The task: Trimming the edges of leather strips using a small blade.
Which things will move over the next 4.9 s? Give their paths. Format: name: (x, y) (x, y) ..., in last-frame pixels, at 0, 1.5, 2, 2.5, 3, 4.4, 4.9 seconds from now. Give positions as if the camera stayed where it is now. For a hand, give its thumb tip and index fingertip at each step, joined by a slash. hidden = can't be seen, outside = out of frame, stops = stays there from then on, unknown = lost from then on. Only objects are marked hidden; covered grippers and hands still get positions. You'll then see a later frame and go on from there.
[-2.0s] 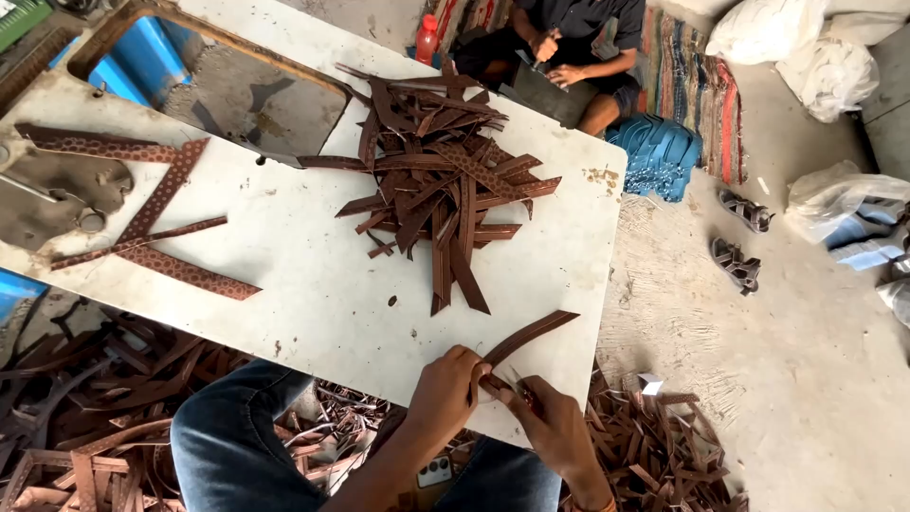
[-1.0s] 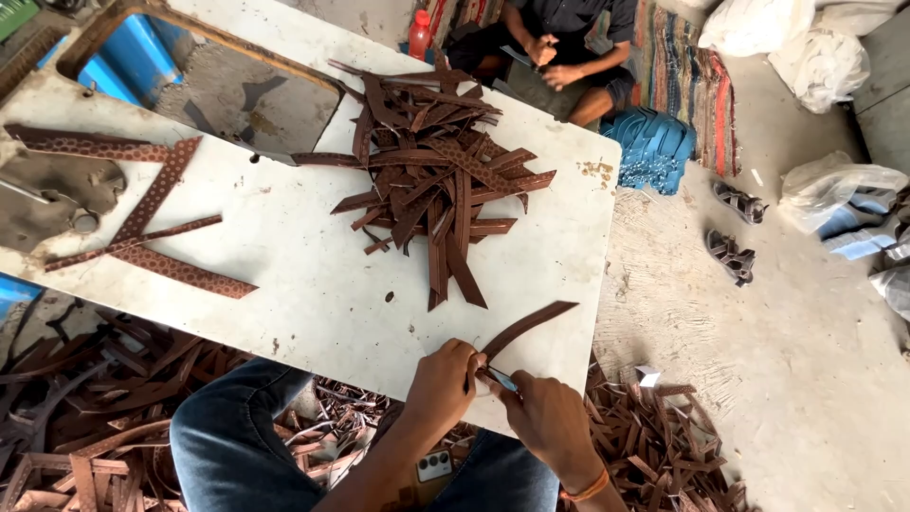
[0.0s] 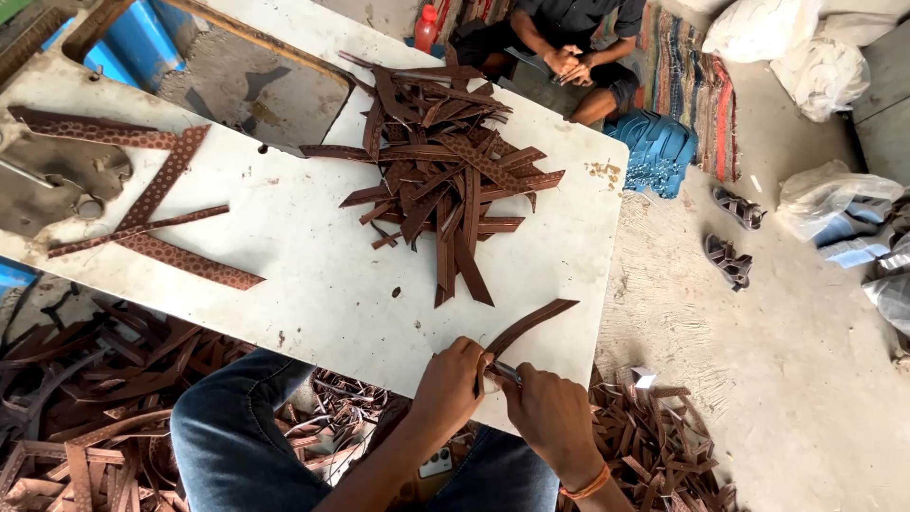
left hand: (488, 357)/(478, 363) (482, 358)/(475, 361) (471, 348)/(470, 359) (463, 346)/(468, 355) (465, 348)/(464, 350) (425, 412)/(421, 422) (390, 130)/(365, 122)
right hand: (503, 378)/(527, 396) (500, 383)/(522, 398) (501, 384)/(519, 396) (494, 373)/(513, 393) (488, 377)/(508, 393) (476, 375)/(480, 365) (493, 367)/(497, 374)

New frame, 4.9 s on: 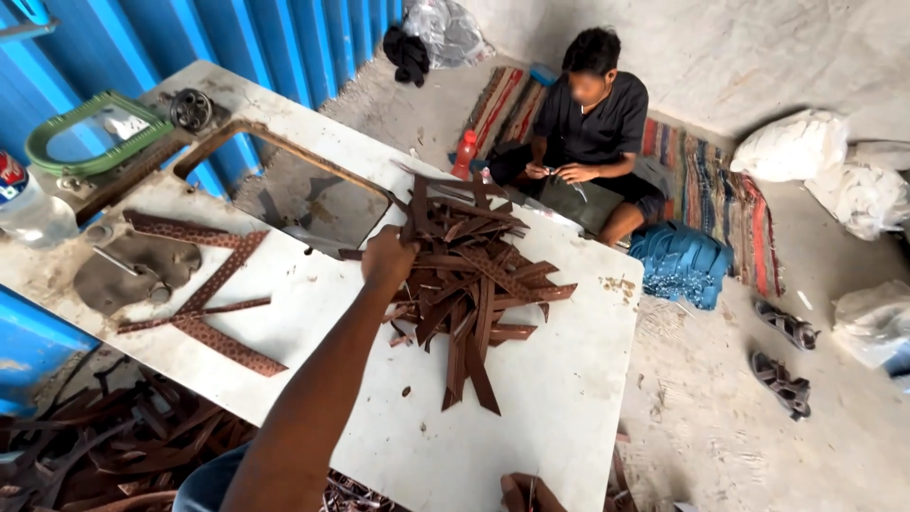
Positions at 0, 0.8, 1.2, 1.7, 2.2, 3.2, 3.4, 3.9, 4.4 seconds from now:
small thread snips: (530, 496) (572, 487) (538, 486) (532, 469) (545, 466) (524, 491) (527, 490) (513, 480) (507, 476)
brown leather V-shaped strap: (415, 220) (485, 404) (490, 455) (505, 438) stops
left hand: (416, 241)/(396, 234) (449, 464)/(470, 466) outside (499, 466)/(507, 467) (498, 482)/(494, 469) (475, 473)/(483, 453) (477, 468)/(488, 456) (484, 462)/(487, 449) (486, 472)/(485, 456)
right hand: (510, 477)/(515, 485) (550, 470)/(536, 474) (517, 478)/(513, 468) (516, 468)/(526, 455) (529, 468)/(542, 473) (505, 489)/outside (507, 490)/(525, 508) (511, 489)/(529, 499) (500, 481)/(524, 506)

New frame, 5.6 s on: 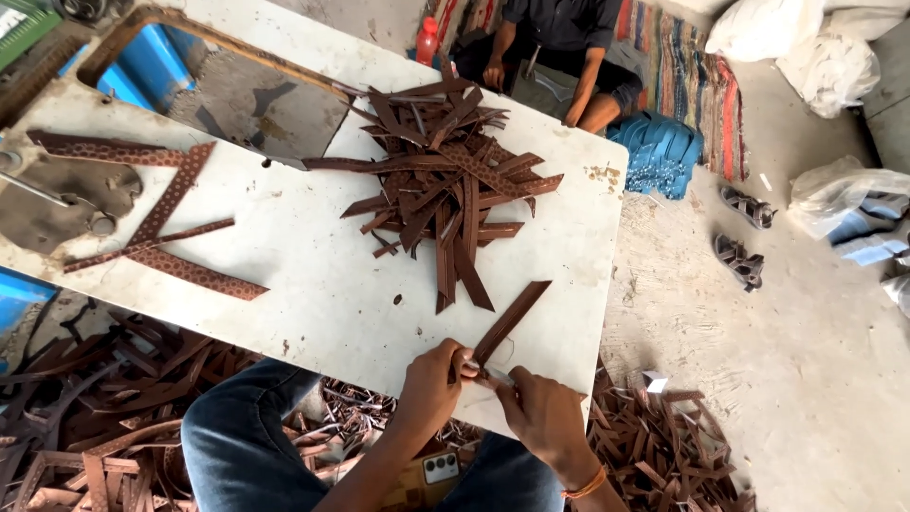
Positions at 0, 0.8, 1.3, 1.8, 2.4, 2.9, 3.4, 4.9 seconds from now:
left hand: (463, 355)/(466, 359) (483, 364)/(477, 365) (464, 369)/(458, 363) (465, 376)/(460, 368) (454, 368)/(452, 365) (457, 363)/(454, 366) (455, 364)/(452, 363) (437, 379)/(440, 367)
right hand: (496, 383)/(514, 400) (489, 380)/(507, 394) (491, 378)/(508, 393) (490, 379)/(508, 390) (490, 383)/(510, 397) (487, 385)/(505, 397) (491, 381)/(509, 389) (479, 380)/(498, 386)

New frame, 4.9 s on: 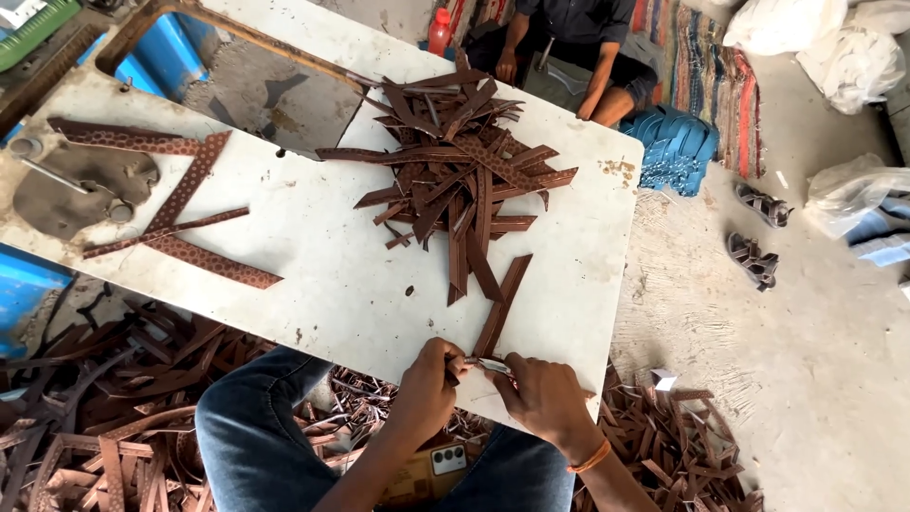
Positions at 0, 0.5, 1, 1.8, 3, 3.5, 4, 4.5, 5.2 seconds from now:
small thread snips: (495, 366) (493, 368) (488, 368) (486, 363) (469, 409) (516, 370) (515, 374) (586, 347) (542, 353)
brown leather V-shaped strap: (486, 341) (485, 341) (483, 340) (482, 340) (99, 403) hidden hidden hidden hidden
brown leather V-shaped strap: hidden hidden hidden hidden hidden hidden (469, 155) (478, 280) (497, 335)
left hand: (448, 372)/(451, 360) (455, 360)/(453, 361) (451, 359)/(453, 362) (456, 379)/(450, 370) (319, 434)/(323, 416) (444, 171)/(440, 155) (454, 191)/(470, 175) (449, 277)/(461, 279) (494, 359)/(486, 353)
right hand: (490, 374)/(509, 380) (491, 376)/(503, 377) (486, 378)/(498, 379) (483, 371)/(493, 373) (464, 413)/(454, 399) (494, 361)/(497, 366) (494, 358)/(495, 366) (571, 326)/(541, 334) (538, 357)/(543, 333)

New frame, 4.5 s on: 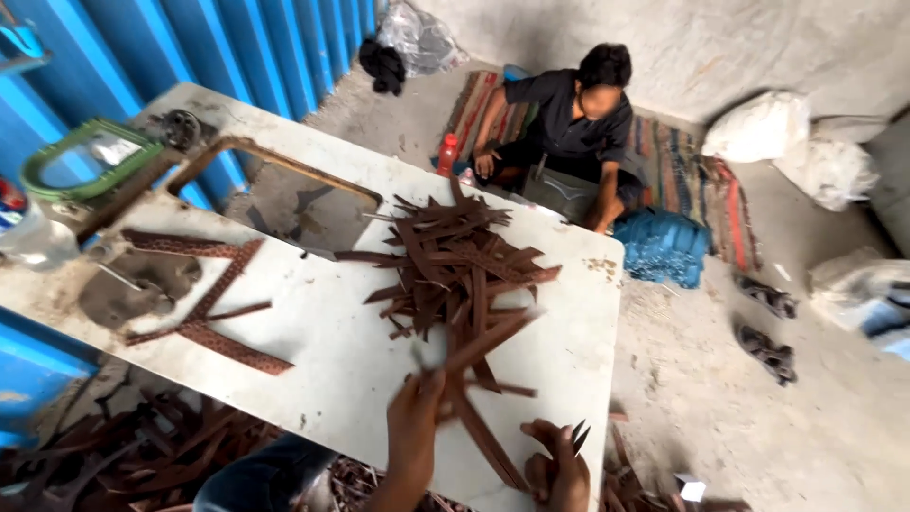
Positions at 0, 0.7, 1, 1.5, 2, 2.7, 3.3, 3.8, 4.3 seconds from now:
small thread snips: (576, 441) (532, 447) (549, 457) (519, 484) (517, 479) (509, 480) (508, 474) (513, 481) (514, 478)
brown leather V-shaped strap: (462, 373) (485, 428) (489, 436) (495, 441) (497, 440) (498, 444) stops
left hand: (435, 371)/(447, 373) (482, 454)/(476, 449) (485, 474)/(481, 457) (487, 481)/(484, 464) (489, 464)/(485, 463) (485, 464)/(478, 466) (486, 467)/(480, 469) (484, 465)/(479, 468) (492, 470)/(482, 473)
right hand: (559, 418)/(531, 428) (528, 452)/(532, 426) (536, 458)/(551, 453) (491, 479)/(488, 487) (502, 487)/(533, 510) (503, 485)/(523, 501) (497, 479)/(529, 502) (507, 486)/(530, 506) (506, 487)/(531, 506)

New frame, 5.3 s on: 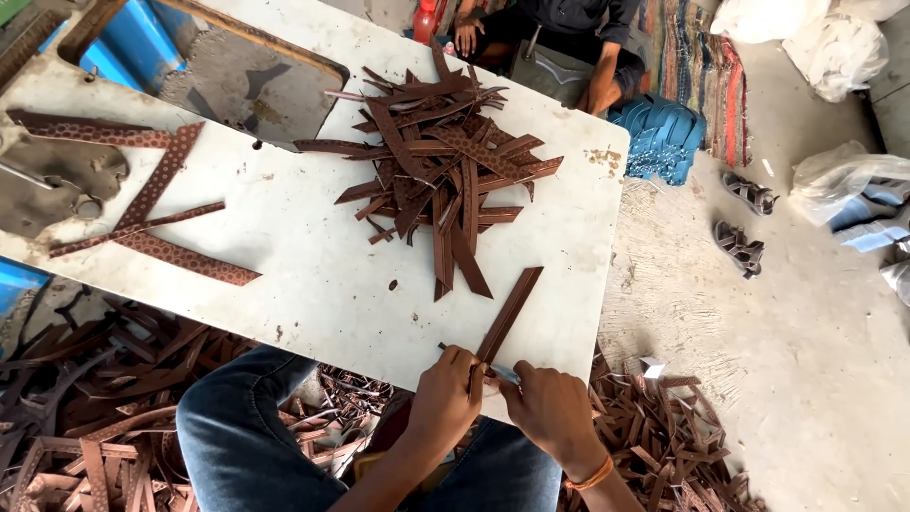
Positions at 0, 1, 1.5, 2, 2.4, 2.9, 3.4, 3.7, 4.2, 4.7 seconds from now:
small thread snips: (505, 374) (505, 375) (511, 384) (501, 374) (500, 377) (494, 379) (494, 372) (498, 377) (492, 379) (484, 378)
left hand: (483, 367)/(474, 371) (482, 371)/(474, 371) (479, 372)/(475, 370) (480, 370)/(476, 370) (467, 363)/(468, 367) (470, 368)/(468, 372) (463, 386)/(463, 371) (469, 383)/(464, 371) (451, 358)/(451, 362) (448, 356)/(450, 364)
right hand: (502, 381)/(522, 397) (501, 384)/(524, 394) (503, 387)/(526, 404) (498, 384)/(521, 396) (496, 382)/(516, 398) (489, 382)/(507, 395) (486, 380)/(510, 393) (489, 384)/(511, 398) (486, 384)/(505, 399) (479, 386)/(500, 399)

